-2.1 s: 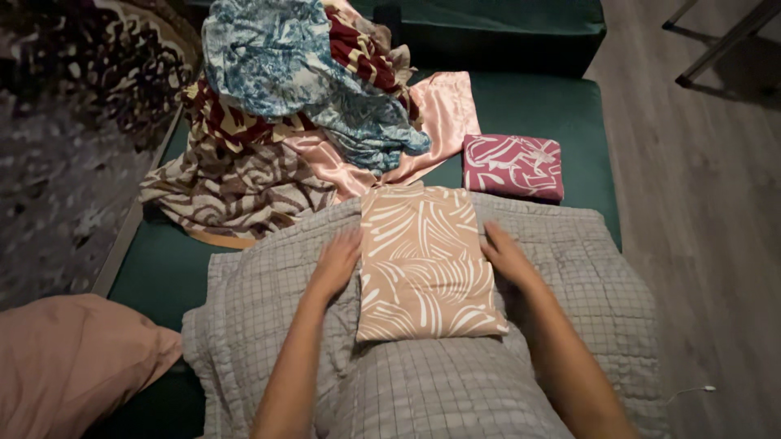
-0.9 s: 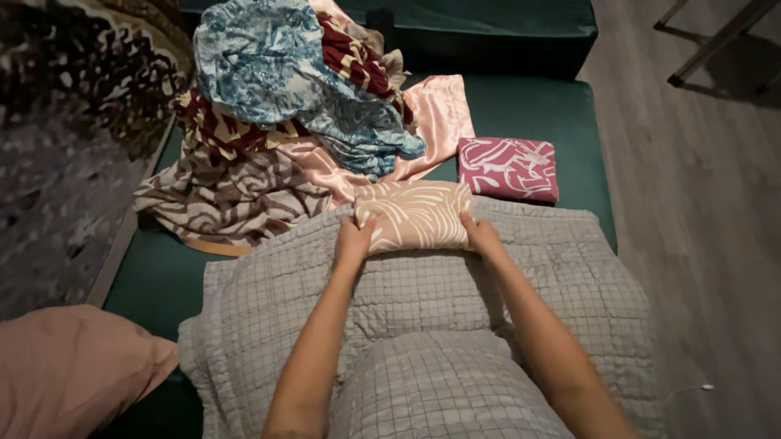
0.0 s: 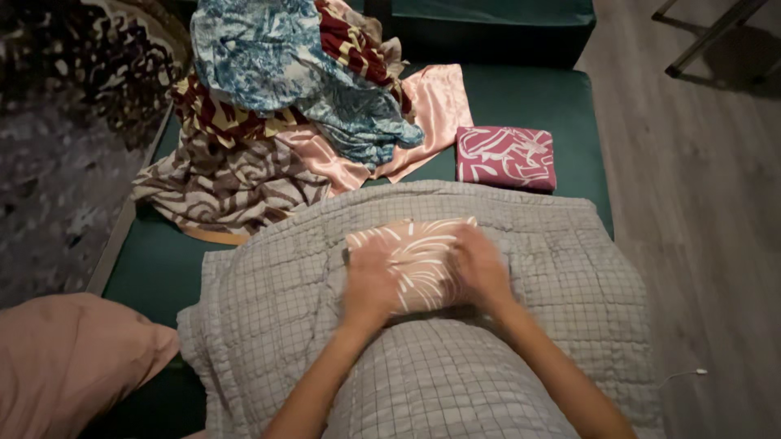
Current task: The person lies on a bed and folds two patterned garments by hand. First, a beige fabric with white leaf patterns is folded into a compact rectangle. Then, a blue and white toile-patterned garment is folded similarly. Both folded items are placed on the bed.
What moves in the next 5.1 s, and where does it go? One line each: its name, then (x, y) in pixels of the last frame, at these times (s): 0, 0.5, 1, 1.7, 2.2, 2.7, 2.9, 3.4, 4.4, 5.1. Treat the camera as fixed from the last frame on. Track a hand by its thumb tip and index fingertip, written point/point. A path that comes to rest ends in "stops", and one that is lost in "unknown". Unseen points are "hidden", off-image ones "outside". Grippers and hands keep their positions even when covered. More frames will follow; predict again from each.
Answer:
beige garment with white leaf pattern: (419, 265) (418, 266) (418, 266) (420, 264) (447, 263) (537, 91) (519, 140) (474, 148) stops
blue and white toile garment: (290, 71) (290, 71) (290, 71) (290, 71) (290, 71) (290, 71) (290, 71) (290, 71) (299, 135) (462, 219)
left hand: (399, 274)/(389, 251) (366, 246)/(353, 223) (410, 260)/(403, 231) (381, 289)/(368, 268) (417, 294)/(418, 275) (419, 294)/(395, 249) (418, 288)/(395, 244) (392, 261)/(378, 226) (373, 281)/(382, 266) (243, 208)/(248, 204)
right hand: (456, 253)/(458, 234) (469, 238)/(475, 220) (431, 255)/(429, 228) (469, 277)/(462, 280) (468, 265)/(445, 263) (534, 120)/(525, 112) (514, 159)/(506, 154) (487, 182)/(496, 185) (382, 262)/(368, 222) (587, 113)/(586, 99)

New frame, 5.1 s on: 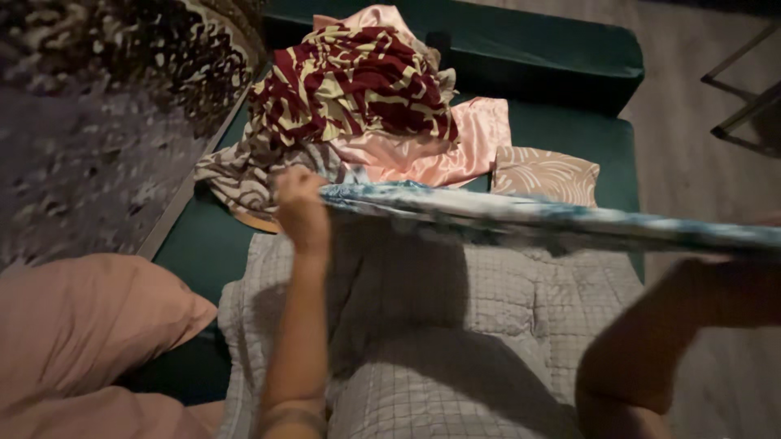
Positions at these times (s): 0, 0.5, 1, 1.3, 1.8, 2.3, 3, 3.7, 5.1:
blue and white toile garment: (512, 219) (478, 123) (445, 219) (445, 253) (447, 257) (447, 257) (442, 249) (446, 113) (413, 242)
left hand: (319, 182)/(324, 180) (220, 102)/(224, 78) (237, 241)/(248, 231) (261, 320)/(267, 306) (279, 332)/(290, 308) (288, 330)/(304, 299) (300, 294)/(294, 287) (130, 115)/(129, 112) (434, 279)/(431, 251)
right hand: (651, 126)/(651, 113) (749, 41)/(751, 29) (615, 296)/(615, 286) (612, 373)/(600, 362) (627, 357)/(613, 326) (643, 346)/(629, 302) (632, 348)/(622, 324) outside (500, 251)/(507, 234)

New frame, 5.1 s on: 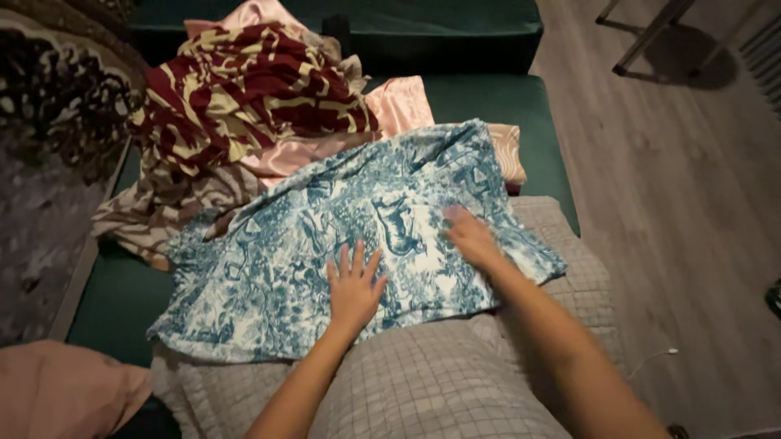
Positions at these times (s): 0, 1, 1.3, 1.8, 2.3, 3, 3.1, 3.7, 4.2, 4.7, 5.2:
left hand: (385, 279)/(376, 251) (382, 284)/(370, 255) (381, 284)/(370, 256) (383, 282)/(371, 254) (381, 282)/(368, 254) (378, 284)/(366, 256) (377, 284)/(365, 256) (347, 293)/(327, 267) (168, 324)/(151, 319) (342, 299)/(318, 273) (194, 364)/(184, 328)
right hand: (445, 233)/(449, 214) (476, 206)/(486, 185) (415, 257)/(413, 231) (435, 227)/(435, 204) (521, 278)/(522, 244) (448, 233)/(452, 211) (479, 228)/(487, 207) (375, 289)/(367, 260) (374, 290)/(367, 263) (407, 276)/(404, 248) (543, 263)/(537, 250)

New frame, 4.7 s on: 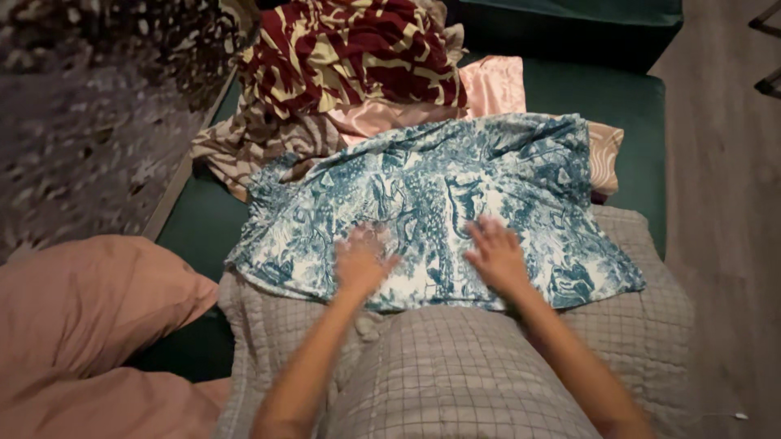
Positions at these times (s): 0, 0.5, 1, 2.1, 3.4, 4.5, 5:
blue and white toile garment: (433, 213) (425, 222) (436, 169) (436, 240) (428, 206) (435, 200) (430, 207)
left hand: (401, 259)/(383, 229) (259, 283)/(256, 250) (206, 186)/(210, 174) (213, 306)/(218, 299) (459, 255)/(468, 228) (471, 247)/(471, 215) (395, 248)/(379, 206)
right hand: (467, 254)/(471, 225) (616, 275)/(611, 261) (698, 158)/(692, 150) (709, 351)/(703, 343) (607, 187)/(610, 192) (468, 260)/(474, 227) (598, 254)/(605, 237)

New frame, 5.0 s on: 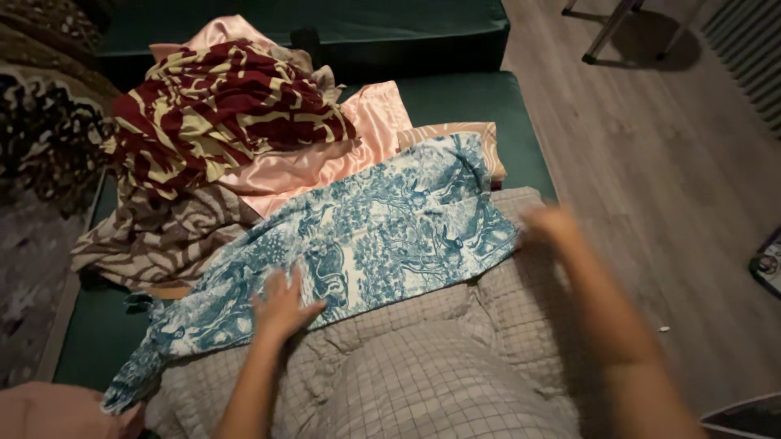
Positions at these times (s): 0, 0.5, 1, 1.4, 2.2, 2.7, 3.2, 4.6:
blue and white toile garment: (348, 246) (348, 249) (349, 247) (349, 252) (339, 254) (346, 242) (341, 252) (352, 288)
left hand: (326, 298)/(297, 263) (330, 276)/(314, 253) (235, 298)/(215, 281) (107, 390)/(147, 413) (89, 370)/(65, 380) (353, 283)/(338, 257) (269, 319)/(247, 288) (166, 431)/(199, 398)
right hand: (509, 240)/(511, 221) (425, 238)/(426, 218) (365, 291)/(353, 265) (364, 294)/(355, 265) (359, 301)/(347, 274) (350, 291)/(335, 267) (477, 233)/(480, 213) (580, 310)/(552, 296)

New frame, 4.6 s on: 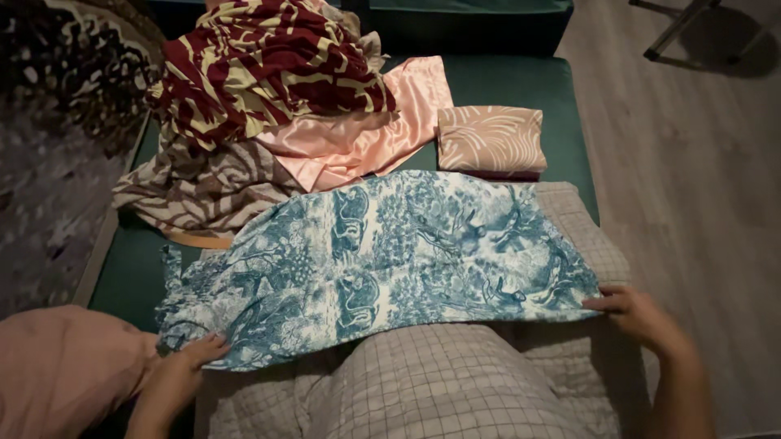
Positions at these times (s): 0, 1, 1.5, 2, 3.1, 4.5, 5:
blue and white toile garment: (384, 262) (381, 256) (380, 263) (385, 250) (399, 256) (374, 265) (371, 257)
left hand: (199, 367)/(231, 343) (298, 229)/(290, 219) (278, 211)/(271, 207) (270, 200)/(269, 188) (241, 252)/(233, 233) (294, 273)/(289, 255) (217, 265)/(223, 252)
right hand: (613, 317)/(586, 299) (511, 209)/(516, 190) (524, 193)/(524, 185) (544, 169)/(550, 165) (593, 199)/(589, 195) (500, 201)/(503, 191) (517, 206)/(519, 200)

